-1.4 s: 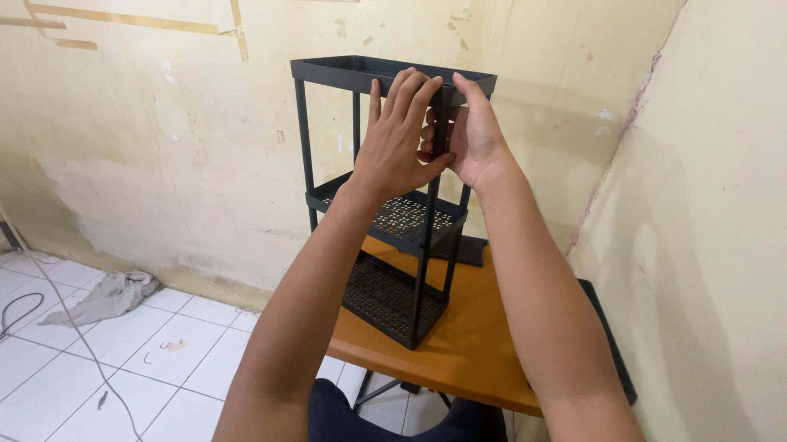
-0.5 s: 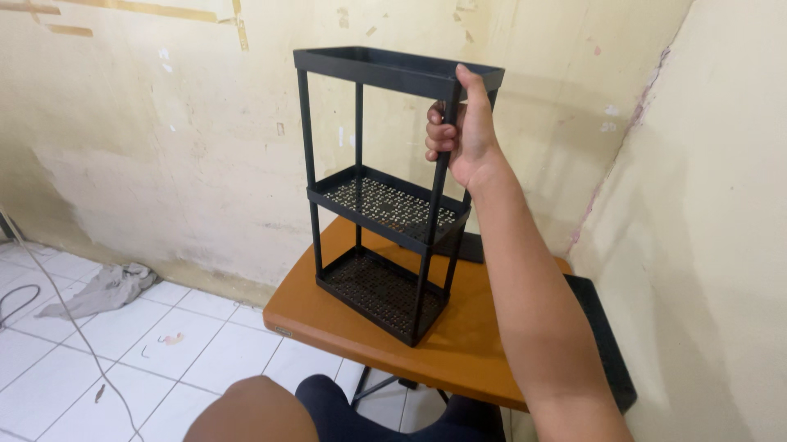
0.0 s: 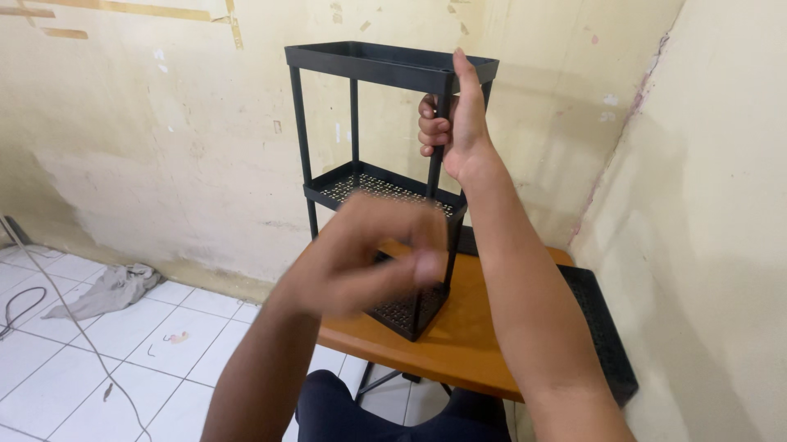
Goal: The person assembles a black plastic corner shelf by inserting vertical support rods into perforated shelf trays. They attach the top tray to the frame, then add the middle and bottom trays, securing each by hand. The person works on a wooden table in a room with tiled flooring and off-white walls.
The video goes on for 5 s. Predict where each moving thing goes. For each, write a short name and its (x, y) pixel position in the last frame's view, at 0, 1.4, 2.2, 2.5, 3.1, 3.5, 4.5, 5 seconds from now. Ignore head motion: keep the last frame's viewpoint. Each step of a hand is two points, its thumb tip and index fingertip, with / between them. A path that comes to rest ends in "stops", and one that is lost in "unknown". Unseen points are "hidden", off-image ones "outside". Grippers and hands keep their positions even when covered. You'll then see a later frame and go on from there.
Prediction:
black plastic three-tier shelf rack: (384, 190) (388, 203) stops
left hand: (428, 272)/(407, 274) (434, 155)/(425, 69) (437, 155)/(429, 72) (436, 155)/(428, 72) (434, 160)/(433, 74) stops
right hand: (464, 53)/(441, 115) (461, 59)/(436, 109) (456, 63)/(434, 109) (459, 63)/(435, 112) (461, 66)/(433, 115) (456, 65)/(432, 112) (463, 68)/(436, 116) (446, 71)/(428, 107)

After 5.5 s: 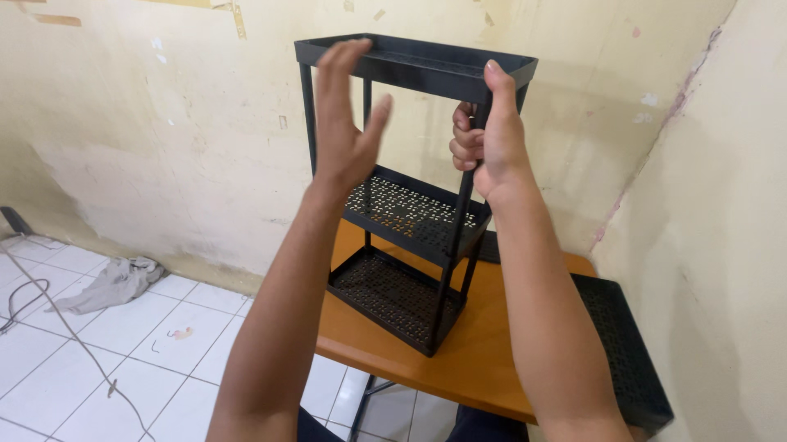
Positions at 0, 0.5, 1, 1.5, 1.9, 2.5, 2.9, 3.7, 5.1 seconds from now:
black plastic three-tier shelf rack: (408, 206) (398, 185) (388, 161) (373, 127) (367, 142) (380, 158) (385, 138) (383, 121) (397, 106)
left hand: (385, 95)/(362, 44) (303, 39)/(314, 79) (301, 41)/(305, 70) (294, 40)/(293, 71) (289, 66)/(293, 95) (302, 85)/(318, 103) (307, 88)/(323, 104) (298, 87)/(314, 100) (351, 69)/(346, 98)
right hand: (495, 62)/(473, 126) (511, 73)/(482, 136) (518, 67)/(492, 125) (522, 73)/(481, 123) (511, 111)/(483, 145) (533, 135)/(507, 166) (528, 134)/(497, 162) (525, 140)/(494, 162) (314, 111)/(334, 122)

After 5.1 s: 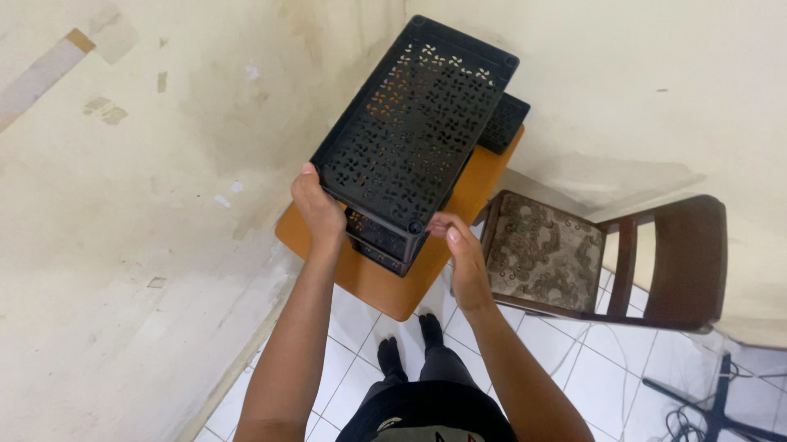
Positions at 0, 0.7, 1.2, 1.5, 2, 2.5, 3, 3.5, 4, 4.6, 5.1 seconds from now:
black plastic three-tier shelf rack: (408, 153) (428, 157) (447, 144) (445, 147) (441, 144) (428, 153) (431, 158) (451, 155) (466, 152) (455, 149) (449, 133)
left hand: (307, 165)/(319, 190) (381, 198)/(366, 193) (443, 193)/(428, 174) (443, 190)/(432, 174) (440, 191)/(433, 178) (322, 167)/(329, 168) (357, 177)/(366, 203) (381, 177)/(397, 207) (433, 197)/(445, 227) (490, 204)/(497, 236) (474, 170)/(497, 195)
right hand: (453, 229)/(429, 218) (460, 188)/(430, 203) (465, 184)/(440, 197) (476, 190)/(442, 194) (468, 192)/(440, 208) (452, 208)/(441, 228) (455, 213)/(452, 213) (511, 203)/(486, 223) (567, 182)/(538, 191) (599, 135)/(554, 135) (536, 172)/(505, 180)

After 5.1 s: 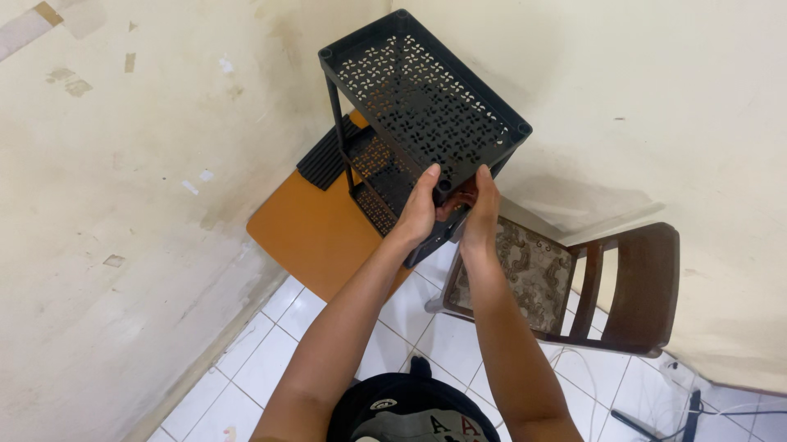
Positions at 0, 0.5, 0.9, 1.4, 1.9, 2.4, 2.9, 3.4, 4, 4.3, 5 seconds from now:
left hand: (430, 166)/(452, 192) (432, 164)/(449, 182) (397, 139)/(394, 129) (387, 121)/(385, 104) (390, 116)/(391, 99) (390, 104)/(394, 98) (341, 143)/(347, 138) (323, 179)/(323, 174) (328, 195)/(326, 187) (329, 204)/(328, 190) (340, 200)/(335, 199)
right hand: (486, 170)/(459, 178) (457, 167)/(448, 168) (445, 170)/(432, 156) (414, 173)/(409, 174) (416, 169)/(405, 174) (426, 165)/(402, 170) (384, 222)/(392, 213) (330, 194)/(334, 182) (336, 195)/(336, 184) (340, 207)/(340, 195) (350, 220)/(355, 212)

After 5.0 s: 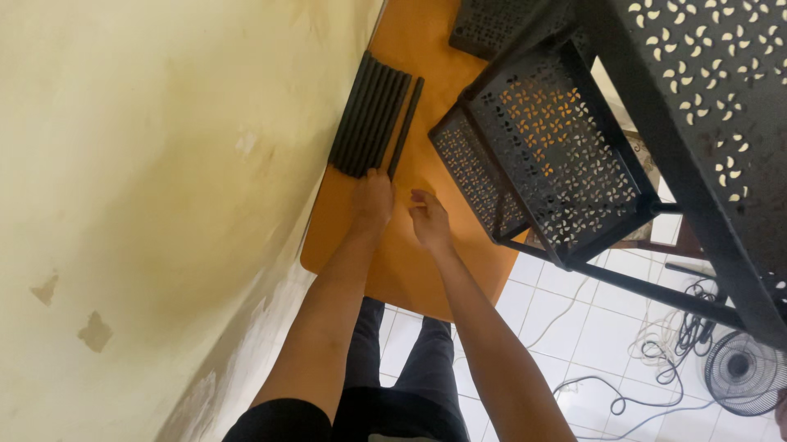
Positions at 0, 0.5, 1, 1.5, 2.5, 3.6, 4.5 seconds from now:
black plastic support rod: (405, 130) (416, 170) (404, 198) (426, 211) outside outside outside
left hand: (393, 180)/(383, 178) (411, 218)/(413, 224) (396, 253)/(393, 249) (409, 259)/(413, 244) (668, 416)/(685, 393) outside outside
right hand: (414, 207)/(414, 190) (405, 199)/(404, 190) (392, 207)/(393, 191) (414, 213)/(416, 183) outside outside outside

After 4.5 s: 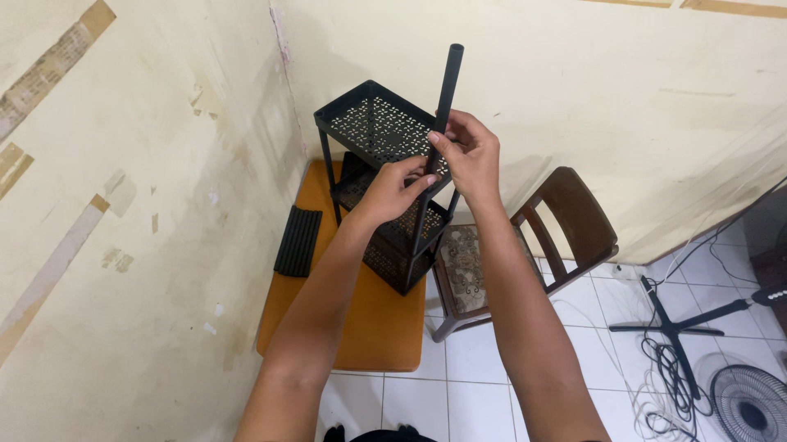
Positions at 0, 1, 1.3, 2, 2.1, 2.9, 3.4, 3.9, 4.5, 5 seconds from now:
left hand: (435, 179)/(434, 170) (436, 182)/(431, 176) (438, 181)/(429, 178) (433, 184)/(433, 180) (432, 185)/(431, 180) (432, 182)/(434, 180) (434, 182)/(430, 177) (440, 190)/(430, 181) (440, 187)/(425, 184) (443, 190)/(421, 175)
right hand: (429, 135)/(440, 113) (428, 128)/(440, 112) (431, 124)/(442, 114) (431, 128)/(439, 113) (428, 133)/(442, 118) (426, 134)/(443, 127) (426, 126)/(434, 117) (459, 95)/(434, 124) (460, 98)/(440, 133) (456, 86)/(435, 113)

